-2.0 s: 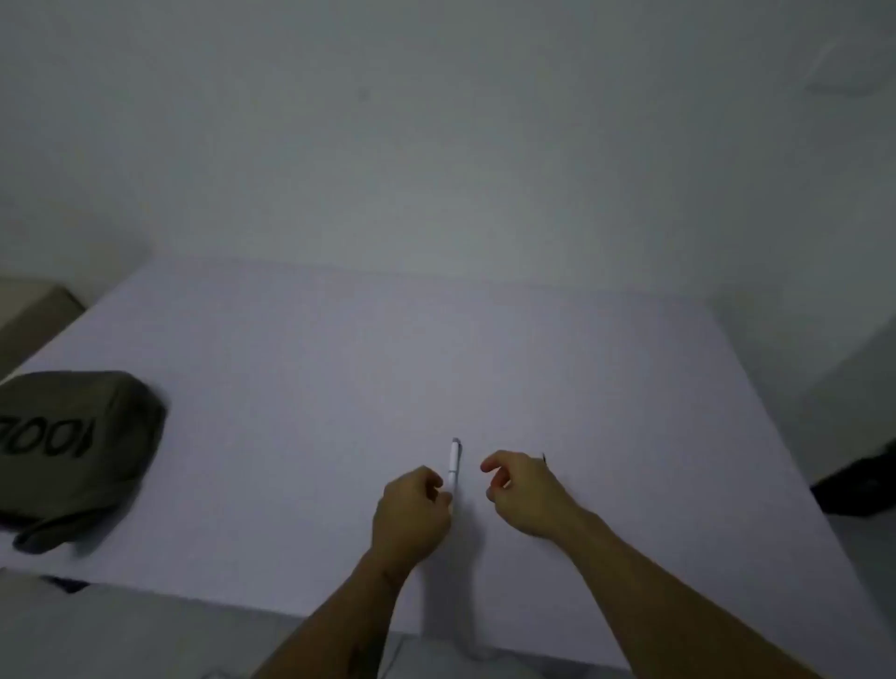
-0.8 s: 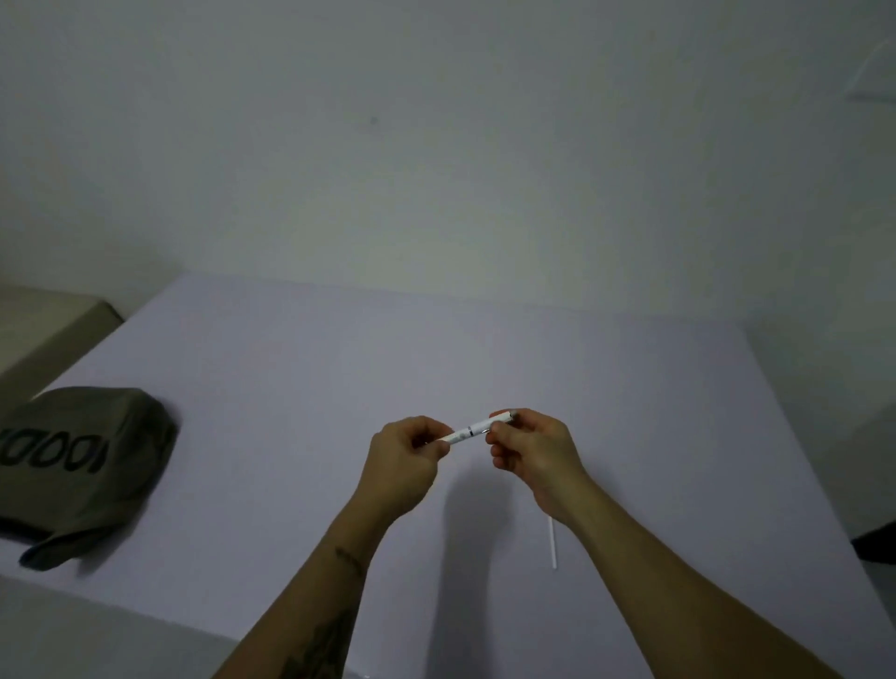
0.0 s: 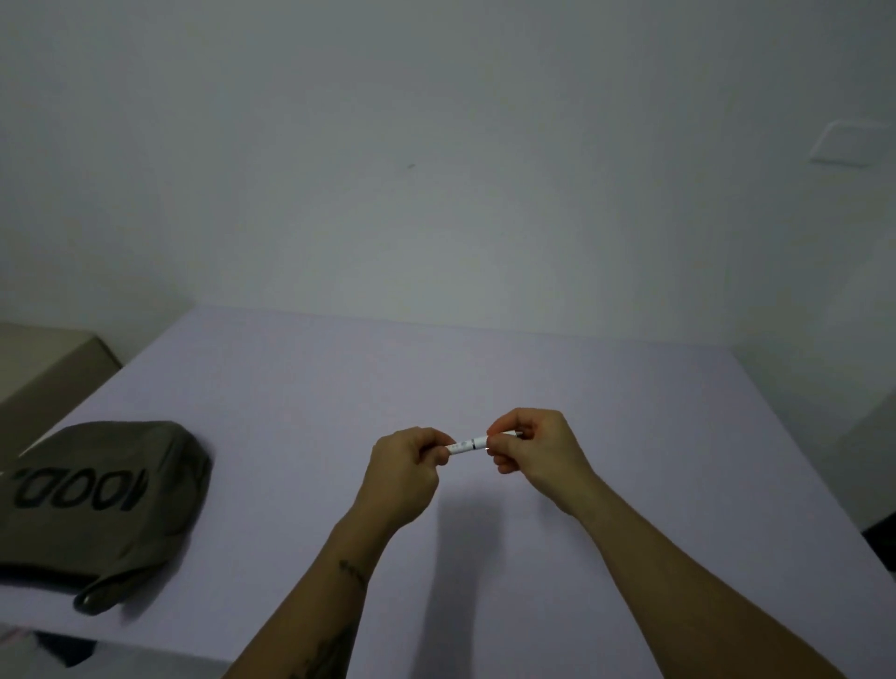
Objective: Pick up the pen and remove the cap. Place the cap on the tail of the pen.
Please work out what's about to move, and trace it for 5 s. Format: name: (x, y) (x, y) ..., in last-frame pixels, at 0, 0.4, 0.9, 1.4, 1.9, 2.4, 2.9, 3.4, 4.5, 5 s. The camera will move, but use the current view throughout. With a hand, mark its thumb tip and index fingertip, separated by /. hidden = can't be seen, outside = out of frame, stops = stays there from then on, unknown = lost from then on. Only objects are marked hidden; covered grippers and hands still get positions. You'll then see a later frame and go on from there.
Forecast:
white pen barrel: (455, 448) (431, 441) (444, 466) (456, 497) (446, 504) (439, 468) (432, 458) (434, 452) (422, 457) (421, 459)
white pen cap: (490, 441) (486, 416) (498, 498) (507, 526) (495, 527) stops
silver conical pen tip: hidden (461, 430) (469, 448) (474, 474) (463, 481) (469, 454) (464, 444) (464, 436) (450, 438) (449, 443)
left hand: (437, 447)/(451, 449) (416, 441)/(429, 443) (437, 470)/(445, 471) (451, 503)/(457, 503) (441, 514)/(448, 511) (435, 471)/(440, 465) (420, 459)/(429, 456) (420, 453)/(429, 452) (408, 461)/(419, 457) (408, 463)/(417, 460)
right hand: (493, 442)/(490, 440) (492, 429)/(484, 417) (510, 509)/(501, 497) (523, 518)/(508, 505) (508, 519)/(494, 496) (474, 459)/(466, 454) (465, 450)/(456, 444) (460, 447)/(453, 432) (447, 446)/(436, 431) (445, 449)/(436, 441)

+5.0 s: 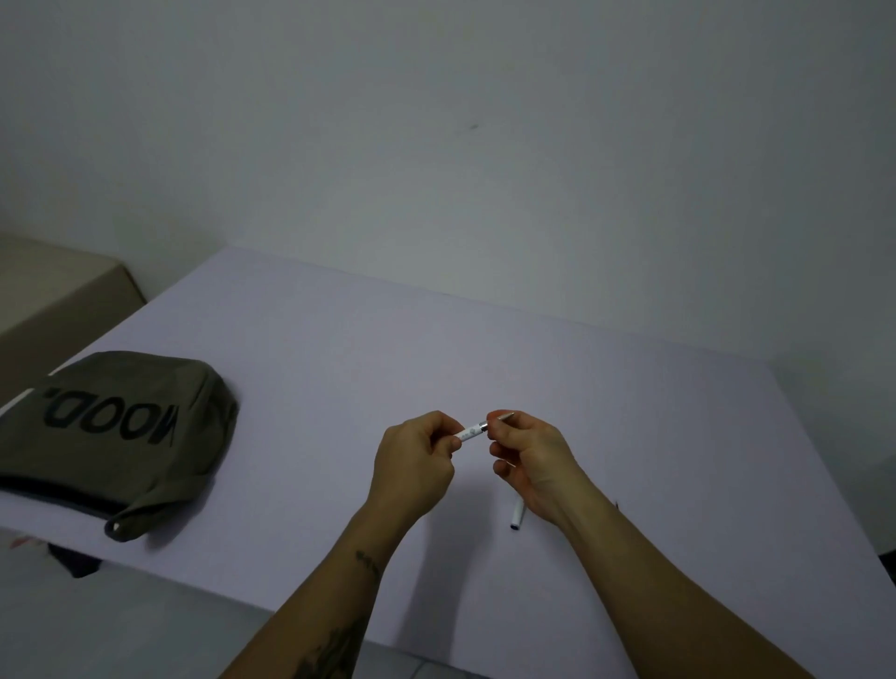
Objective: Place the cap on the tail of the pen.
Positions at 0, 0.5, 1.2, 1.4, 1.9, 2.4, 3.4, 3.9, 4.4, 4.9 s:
white pen barrel: (463, 435) (463, 439) (466, 440) (465, 439) (466, 445) (467, 447) (467, 445) (460, 446) (457, 450) (445, 452)
silver conical pen tip: (494, 423) (494, 425) (496, 427) (496, 424) (498, 428) (497, 430) (499, 430) (492, 429) (506, 418) (517, 400)
left hand: (449, 437)/(459, 436) (451, 441)/(460, 437) (451, 443)/(461, 441) (453, 443)/(463, 441) (454, 448)/(464, 446) (455, 451)/(464, 448) (454, 450)/(464, 447) (448, 449)/(458, 448) (443, 454)/(454, 451) (435, 455)/(446, 454)
right hand: (489, 429)/(482, 419) (492, 432)/(483, 417) (496, 431)/(485, 422) (495, 431)/(485, 416) (498, 436)/(485, 421) (495, 436)/(480, 425) (488, 434)/(490, 415) (486, 443)/(477, 420) (499, 432)/(494, 413) (514, 408)/(509, 396)

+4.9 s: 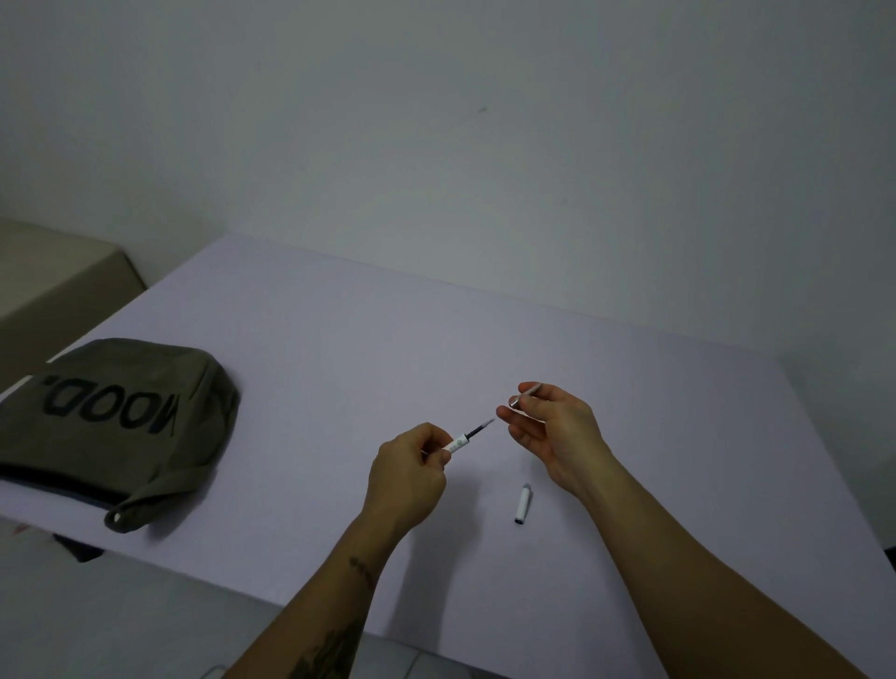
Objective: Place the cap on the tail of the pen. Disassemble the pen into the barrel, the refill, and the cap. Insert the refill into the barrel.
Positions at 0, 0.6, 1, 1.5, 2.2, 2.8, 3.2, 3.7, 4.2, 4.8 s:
white pen barrel: (451, 447) (447, 471) (449, 485) (468, 479) (509, 483) (522, 508) (544, 508) (550, 509) (594, 512) (608, 513)
silver conical pen tip: (525, 395) (500, 476) (500, 483) (499, 490) stops
clear refill with dark ink: (476, 430) (462, 448) (462, 464) (483, 460) (526, 457) (589, 491) (593, 528) (588, 517) stops
white refill with black point: (630, 511) (630, 511) (630, 511) (630, 511) (630, 511) hidden hidden hidden (640, 528) (655, 511)
left hand: (440, 450)/(451, 448) (441, 477)/(454, 457) (447, 492)/(453, 479) (463, 486)/(472, 480) (508, 491)/(512, 484) (516, 512)/(521, 506) (541, 513)/(542, 506) (547, 512)/(544, 503) (590, 515)/(592, 513) (606, 515)/(607, 514)
right hand: (522, 403)/(517, 390) (494, 488)/(502, 475) (485, 494)/(494, 475) (493, 465)/(484, 462) (524, 462)/(518, 464) (587, 475)/(583, 480) (589, 511)/(594, 515) (608, 514)/(611, 507) (634, 534)/(639, 532) (646, 532)/(649, 534)

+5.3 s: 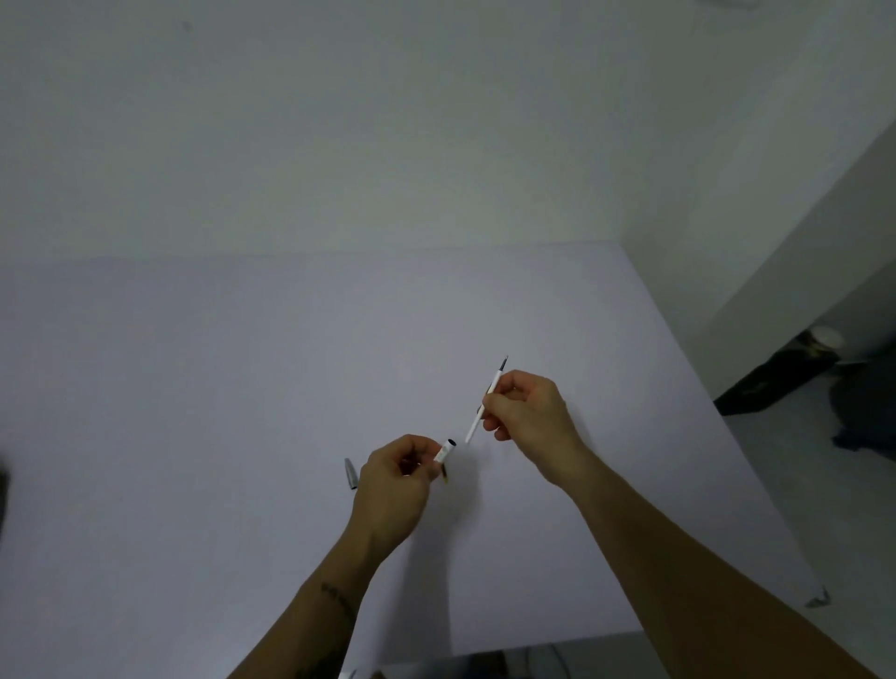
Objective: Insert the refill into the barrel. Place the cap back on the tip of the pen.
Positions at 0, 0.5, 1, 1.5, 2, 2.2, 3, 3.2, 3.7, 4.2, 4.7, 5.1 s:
white pen barrel: (441, 455) (429, 454) (375, 461) (295, 490) (278, 505) (273, 509) (299, 495) (306, 495) (308, 502) (311, 505) (308, 516) (307, 519)
silver conical pen tip: (351, 473) (351, 473) (351, 473) (351, 473) (351, 473) (347, 464) (326, 419) (330, 429) (329, 444) (327, 477) stops
white refill with black point: (486, 400) (450, 410) (373, 436) (278, 468) (266, 476) (260, 482) (290, 465) (297, 466) (298, 477) hidden hidden hidden
left hand: (436, 460)/(446, 459) (422, 459)/(433, 456) (371, 468)/(383, 464) (291, 500)/(299, 493) (273, 514)/(280, 510) (269, 518)/(275, 514) (293, 502)/(301, 499) (300, 501)/(307, 499) (302, 508)/(310, 505) (304, 512)/(314, 507) (303, 524)/(312, 518) (300, 528)/(310, 522)
right hand: (490, 401)/(485, 404) (456, 415)/(450, 416) (389, 440)/(379, 440) (309, 463)/(301, 464) (351, 464)/(352, 464) (326, 469)/(343, 465) (326, 413)/(317, 418) (332, 421)/(321, 428) (331, 436)/(324, 441) (319, 463)/(328, 483) (331, 485)/(323, 484) (330, 492)/(320, 494)

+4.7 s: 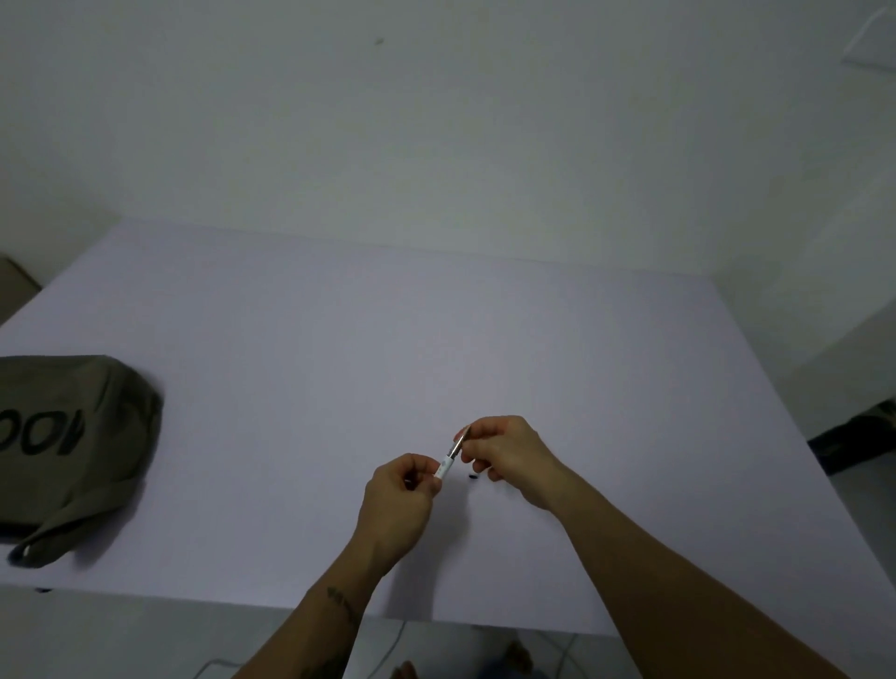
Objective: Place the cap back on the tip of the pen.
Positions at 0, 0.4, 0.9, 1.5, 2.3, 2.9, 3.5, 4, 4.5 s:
white pen barrel: (441, 470) (442, 473) (432, 480) (429, 473) (425, 470) (419, 460) (423, 454) stops
silver conical pen tip: (459, 442) (457, 442) (449, 446) (445, 439) (446, 445) (440, 439) (446, 432) stops
left hand: (434, 478)/(443, 473) (433, 480)/(443, 476) (427, 486)/(435, 481) (425, 480)/(430, 475) (419, 476)/(426, 472) (413, 464)/(423, 458) stops
right hand: (465, 446)/(456, 444) (465, 452)/(455, 452) (455, 454)/(441, 447) (449, 459)/(438, 453) (440, 439)/(441, 450) (439, 435)/(435, 437) (426, 424)/(441, 445) (429, 422)/(436, 442) (430, 425)/(430, 438)

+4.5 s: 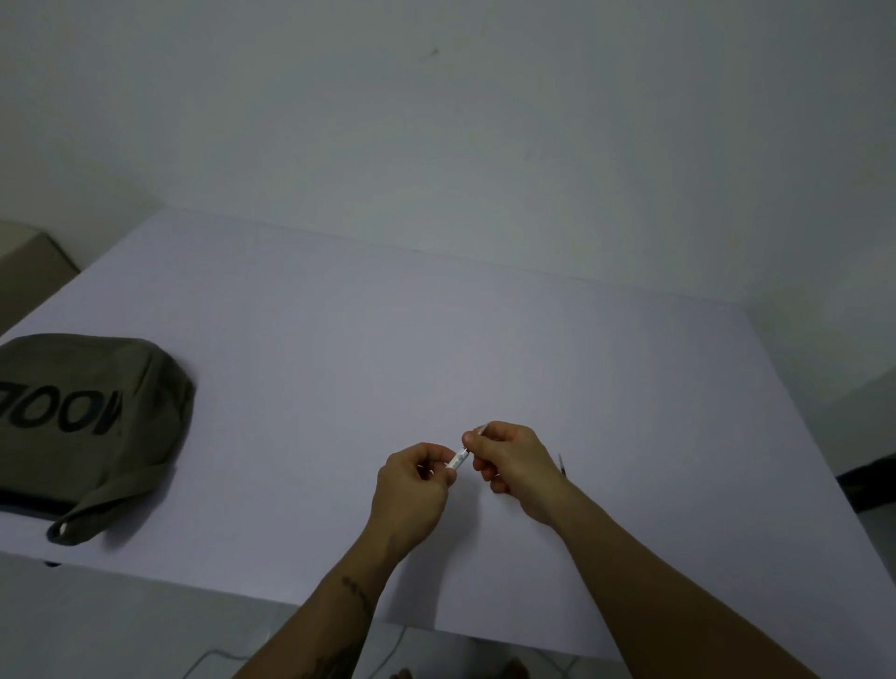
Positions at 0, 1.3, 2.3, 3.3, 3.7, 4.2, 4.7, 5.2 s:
right hand: (465, 435)/(464, 448) (467, 443)/(469, 455) (472, 454)/(461, 454) (467, 444)/(466, 457) (472, 446)/(466, 453) (476, 438)/(474, 448) stops

